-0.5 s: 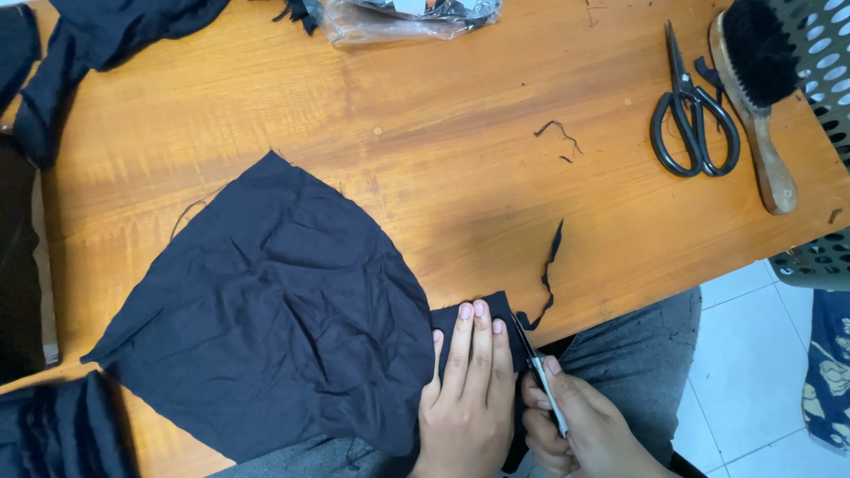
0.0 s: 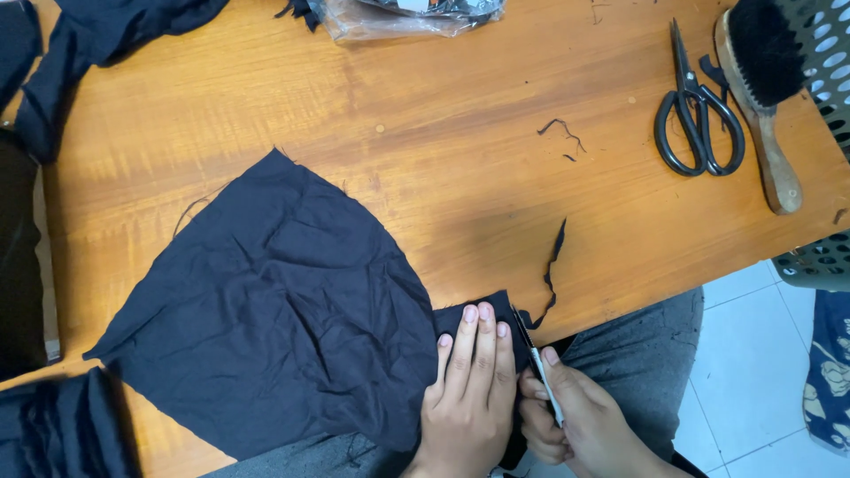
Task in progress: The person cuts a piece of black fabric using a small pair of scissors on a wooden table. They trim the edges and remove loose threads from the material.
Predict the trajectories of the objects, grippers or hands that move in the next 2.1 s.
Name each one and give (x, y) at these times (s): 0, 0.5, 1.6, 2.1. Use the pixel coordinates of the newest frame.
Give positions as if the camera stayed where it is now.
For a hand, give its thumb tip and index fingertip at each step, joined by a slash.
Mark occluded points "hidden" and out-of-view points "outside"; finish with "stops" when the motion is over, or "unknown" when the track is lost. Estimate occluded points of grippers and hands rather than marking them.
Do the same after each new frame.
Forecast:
small white-handled thread snips: (539, 366) (621, 326) (539, 370) (538, 372)
thin black fabric strip: (550, 275) (578, 266) (590, 268) (590, 268)
left hand: (514, 369)/(504, 322) (518, 356)/(511, 329) (521, 363)/(520, 340) (522, 359)/(523, 341)
right hand: (558, 351)/(538, 398) (641, 310)/(614, 352) (560, 366)/(535, 410) (559, 370)/(534, 413)

